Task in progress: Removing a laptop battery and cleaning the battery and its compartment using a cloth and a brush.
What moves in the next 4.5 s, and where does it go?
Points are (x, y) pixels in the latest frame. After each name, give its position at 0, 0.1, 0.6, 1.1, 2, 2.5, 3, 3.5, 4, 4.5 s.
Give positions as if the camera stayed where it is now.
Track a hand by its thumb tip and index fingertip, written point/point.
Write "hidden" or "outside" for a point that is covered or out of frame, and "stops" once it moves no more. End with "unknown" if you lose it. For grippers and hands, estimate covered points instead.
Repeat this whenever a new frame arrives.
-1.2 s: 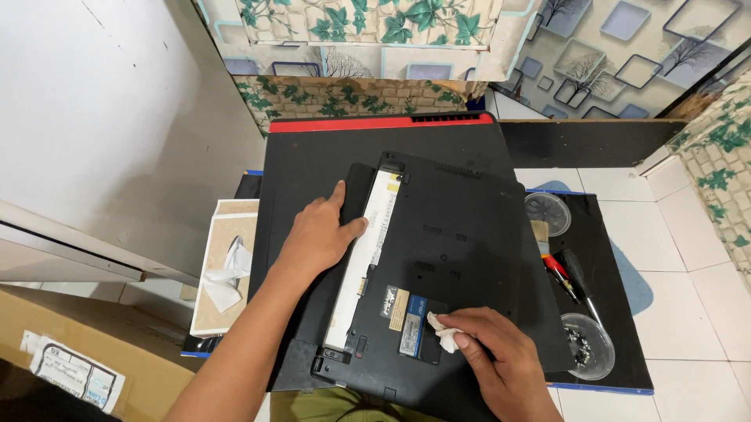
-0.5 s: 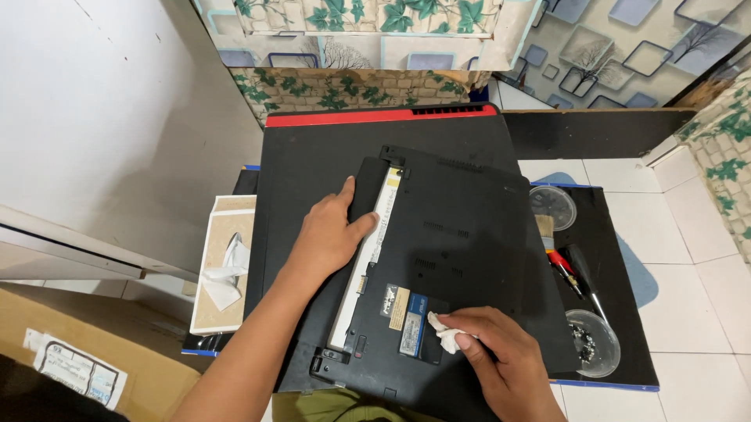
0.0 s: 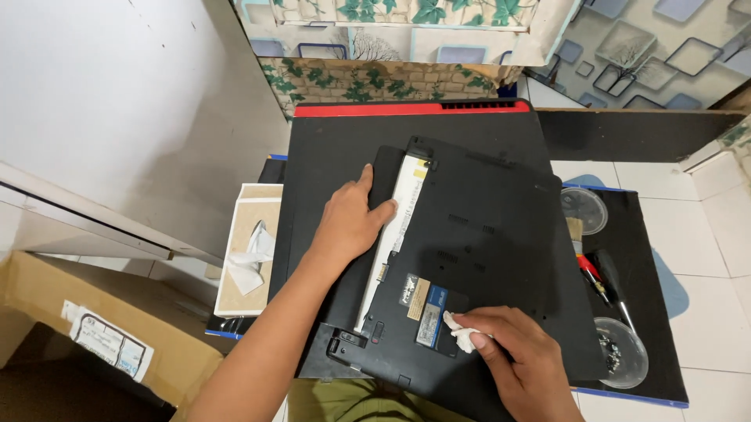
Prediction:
crumpled white cloth: (461, 334) (460, 335) (460, 334) (457, 338) (459, 334) (461, 334) (465, 332) (463, 332) (460, 339) (512, 201)
left hand: (392, 201)/(366, 163) (390, 201)/(366, 160) (389, 203)/(365, 163) (389, 200)/(365, 170) (386, 202)/(360, 181) (397, 213)/(367, 181) (404, 216)/(378, 178) (398, 212)/(374, 174) (395, 222)/(371, 185) (394, 220)/(373, 183)
right hand: (478, 333)/(456, 318) (478, 334)/(456, 319) (476, 335)/(457, 321) (469, 341)/(454, 325) (470, 335)/(455, 327) (472, 332)/(457, 326) (480, 330)/(458, 325) (478, 332)/(458, 324) (475, 336)/(457, 333) (491, 192)/(510, 213)

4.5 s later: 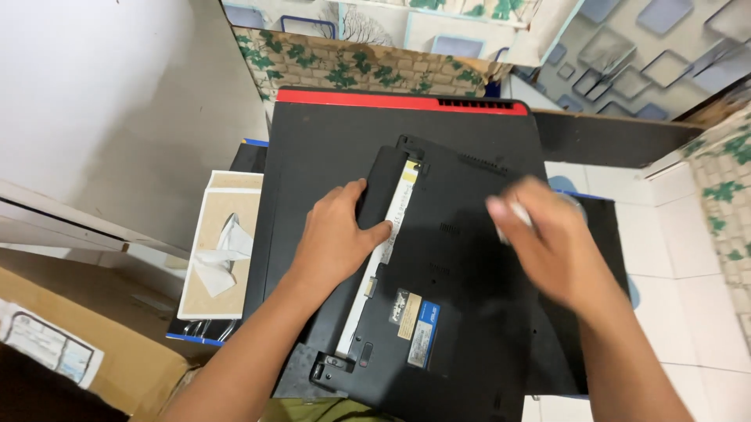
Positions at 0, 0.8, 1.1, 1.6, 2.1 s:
long black laptop battery: (357, 244) (370, 247) (373, 246) (377, 247) (398, 262)
crumpled white cloth: (516, 215) (450, 155) (448, 156) (441, 155) (558, 179)
left hand: (387, 225)/(364, 183) (386, 214)/(367, 188) (415, 255)/(366, 202) (459, 333)/(400, 211) (421, 351)/(380, 252)
right hand: (495, 204)/(513, 227) (426, 152)/(442, 155) (420, 155)/(442, 155) (400, 165)/(442, 158) (574, 159)/(564, 188)

